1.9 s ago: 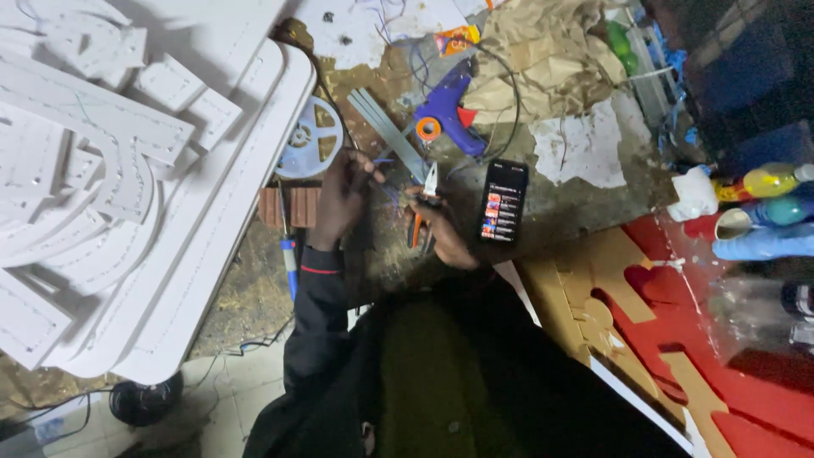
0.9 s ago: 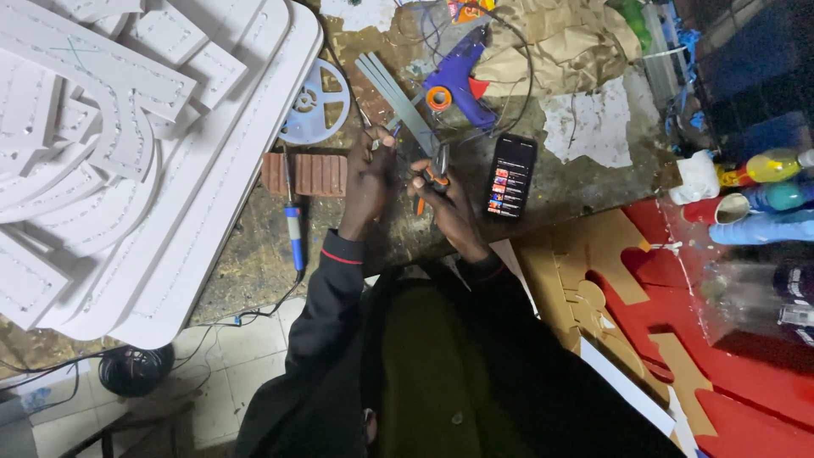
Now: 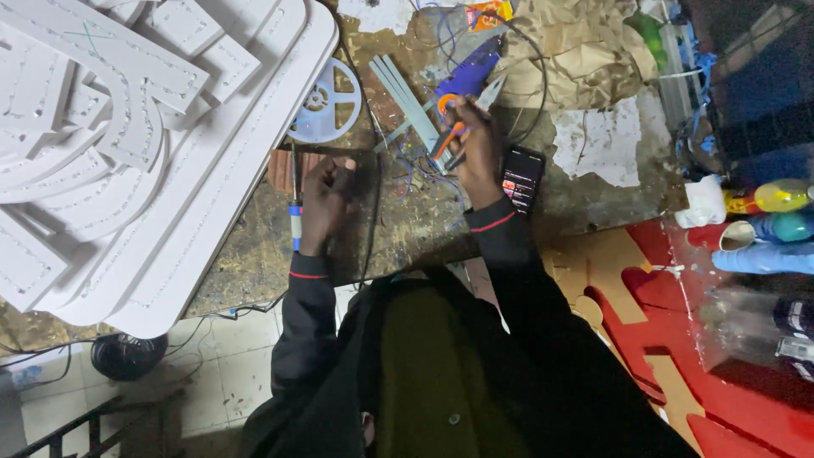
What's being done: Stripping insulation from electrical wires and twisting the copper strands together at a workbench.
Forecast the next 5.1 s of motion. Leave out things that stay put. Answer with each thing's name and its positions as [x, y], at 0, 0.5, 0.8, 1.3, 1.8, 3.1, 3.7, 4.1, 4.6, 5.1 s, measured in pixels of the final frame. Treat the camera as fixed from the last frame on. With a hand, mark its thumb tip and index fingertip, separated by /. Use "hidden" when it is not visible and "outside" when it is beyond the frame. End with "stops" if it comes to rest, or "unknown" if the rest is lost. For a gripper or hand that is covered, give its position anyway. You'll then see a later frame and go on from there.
orange-handled pliers: [468, 121] [471, 123] [508, 143] [504, 176] [515, 183] [467, 182] [407, 223] [380, 224] [372, 237] [424, 189]
thin blue wire piece: hidden hidden hidden hidden hidden [414, 163] [369, 202] [332, 210] [326, 210] [366, 205]
left hand: [344, 158]/[348, 169] [388, 163]/[388, 158] [403, 158]/[406, 153] [434, 108]/[443, 75] [413, 96]/[430, 82] [392, 173]/[390, 173] [327, 156]/[333, 152] [281, 181]/[287, 169] [297, 175]/[304, 171] [335, 168]/[339, 160]
right hand: [457, 97]/[456, 108] [495, 96]/[485, 82] [508, 122]/[509, 104] [492, 161]/[489, 151] [504, 172]/[500, 160] [444, 176]/[449, 170] [392, 228]/[391, 224] [359, 234]/[358, 223] [356, 247]/[360, 244] [400, 195]/[403, 181]

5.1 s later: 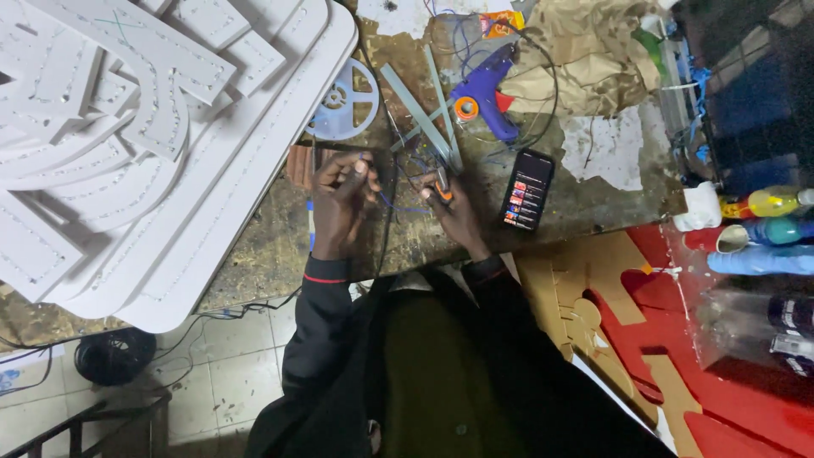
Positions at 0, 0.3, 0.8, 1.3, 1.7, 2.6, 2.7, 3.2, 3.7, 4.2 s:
orange-handled pliers: [441, 187] [436, 187] [467, 191] [479, 198] [465, 201] [466, 201] [469, 199] [452, 185] [420, 190] [438, 200]
thin blue wire piece: [387, 201] [401, 202] [434, 198] [458, 185] [459, 200] [461, 199] [463, 198] [405, 197] [407, 132] [343, 114]
left hand: [363, 162]/[366, 155] [388, 172]/[385, 165] [425, 187]/[426, 185] [451, 183]/[457, 182] [462, 200]/[467, 197] [461, 197]/[459, 197] [460, 201]/[452, 203] [449, 177]/[455, 171] [410, 150]/[418, 174] [346, 124]/[365, 146]
right hand: [417, 193]/[420, 180] [415, 196]/[418, 181] [445, 196]/[449, 176] [465, 195]/[468, 173] [451, 194]/[458, 175] [461, 188]/[465, 184] [458, 190]/[465, 183] [429, 202]/[436, 182] [402, 205]/[405, 190] [420, 191]/[431, 195]

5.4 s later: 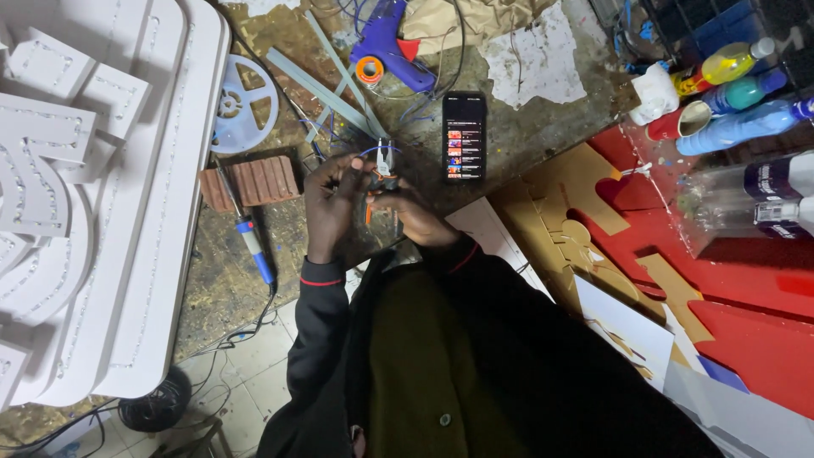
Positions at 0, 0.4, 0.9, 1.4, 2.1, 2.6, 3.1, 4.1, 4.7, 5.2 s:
orange-handled pliers: [383, 181] [384, 177] [380, 177] [390, 170] [389, 166] [391, 150] [467, 112] [543, 107] [477, 110] [478, 110]
thin blue wire piece: [375, 150] [374, 153] [357, 155] [369, 167] [373, 147] [345, 81] [401, 35] [436, 59] [421, 100] [430, 105]
left hand: [360, 156]/[368, 157] [360, 158]/[365, 155] [339, 161]/[342, 157] [360, 172]/[362, 169] [371, 155]/[380, 159] [346, 109]/[362, 109] [399, 52]/[412, 62] [437, 79]/[450, 78] [410, 101]/[420, 100] [413, 99]/[424, 99]
right hand: [362, 204]/[364, 188] [363, 201]/[361, 176] [362, 204]/[354, 166] [370, 189]/[367, 161] [371, 183]/[371, 172] [374, 181]/[374, 151] [451, 125]/[455, 108] [531, 114]/[532, 102] [477, 129]/[477, 107] [482, 129]/[483, 109]

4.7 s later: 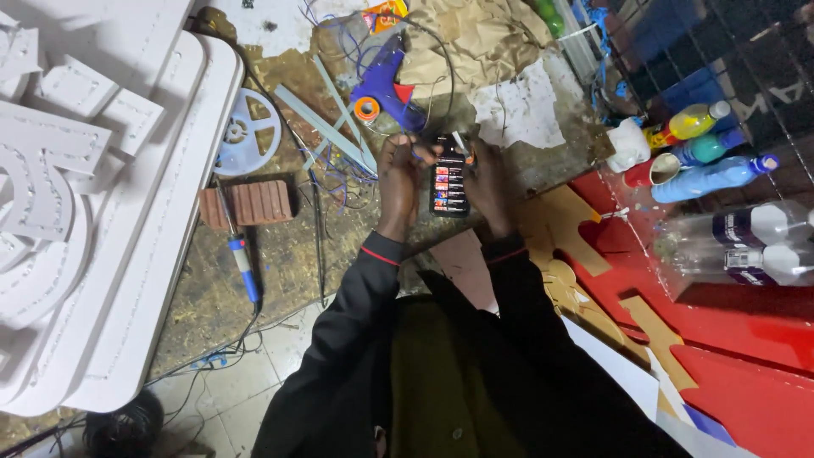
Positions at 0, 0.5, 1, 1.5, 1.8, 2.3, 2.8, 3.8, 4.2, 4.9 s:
orange-handled pliers: [464, 150] [466, 150] [472, 147] [474, 150] [441, 165] [396, 171] [390, 159] [408, 169] [403, 184] [443, 202]
thin blue wire piece: [412, 137] [420, 142] [427, 144] [417, 148] [382, 162] [332, 188] [327, 183] hidden hidden hidden
left hand: [402, 137]/[411, 138] [405, 135]/[415, 137] [409, 135]/[419, 134] [397, 139]/[405, 138] [366, 151]/[376, 151] [318, 179]/[329, 179] [321, 182]/[332, 186] [377, 137]/[364, 141] [343, 140]/[344, 147] [356, 159]/[360, 164]
right hand: [465, 167]/[464, 147] [469, 167]/[471, 149] [473, 165]/[475, 145] [452, 161]/[455, 153] [425, 164]/[422, 149] [377, 175]/[375, 161] [372, 161]/[372, 152] [393, 163]/[386, 162] [393, 172]/[385, 174] [423, 207]/[423, 189]

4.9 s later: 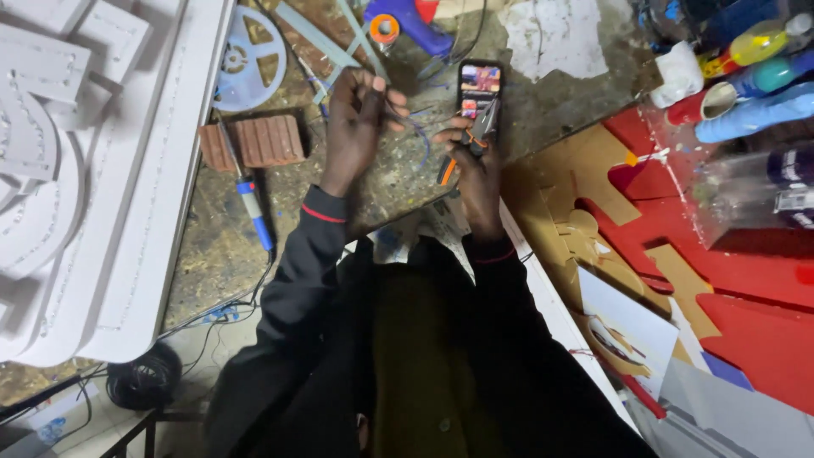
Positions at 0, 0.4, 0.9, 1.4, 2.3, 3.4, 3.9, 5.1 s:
orange-handled pliers: [472, 140] [483, 121] [345, 110] [340, 126] [420, 19] [404, 116] [402, 114] [402, 69]
thin blue wire piece: [413, 127] [416, 128] [300, 140] [297, 144] hidden hidden hidden hidden
thin blue wire piece: hidden hidden hidden hidden hidden hidden [338, 129] [373, 90]
left hand: [379, 83]/[382, 91] [367, 96]/[370, 99] [288, 156]/[291, 147] [283, 156]/[288, 150] [312, 117]/[319, 117] [359, 112]/[352, 85] [315, 114]/[319, 111] [360, 101]/[349, 82]
right hand: [449, 145]/[449, 125] [461, 121]/[460, 105] [316, 124]/[310, 106] [307, 134]/[309, 127] [400, 2]/[404, 11] [376, 123]/[382, 114] [383, 126]/[382, 125] [362, 94]/[367, 84]

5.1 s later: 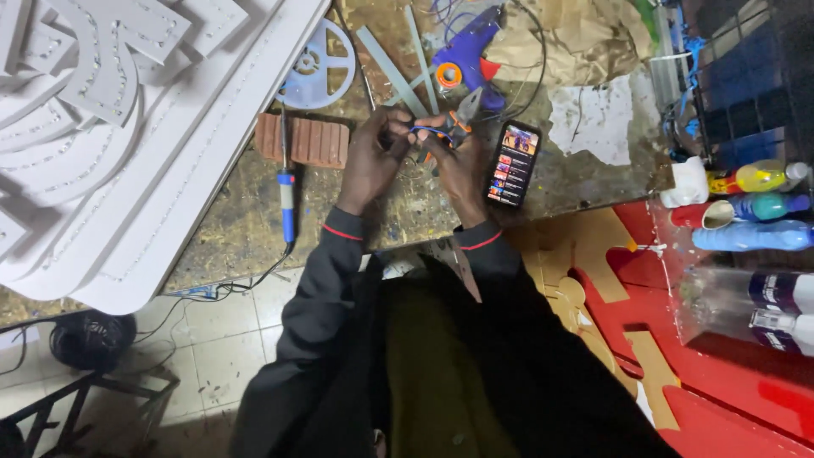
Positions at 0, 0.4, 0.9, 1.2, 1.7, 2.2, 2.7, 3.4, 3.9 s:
orange-handled pliers: [459, 120] [464, 105] [488, 113] [489, 123] [471, 148] [435, 163] [432, 144] [407, 160] [407, 160]
thin blue wire piece: [429, 130] [413, 128] [405, 144] [402, 156] [412, 167] [390, 190] [378, 151] [381, 174] [382, 174]
left hand: [416, 136]/[411, 118] [402, 142]/[409, 132] [364, 159]/[371, 159] [362, 175]/[370, 173] [420, 152]/[421, 140] [408, 143]/[409, 139] [367, 135]/[367, 136] [393, 171]/[393, 168] [394, 168]/[394, 162]
right hand: [418, 130]/[424, 123] [424, 107]/[435, 105] [456, 106]/[461, 102] [466, 114]/[469, 118] [424, 143]/[436, 139] [410, 155]/[413, 154] [401, 143]/[407, 111] [369, 168]/[402, 125] [374, 163]/[405, 138]

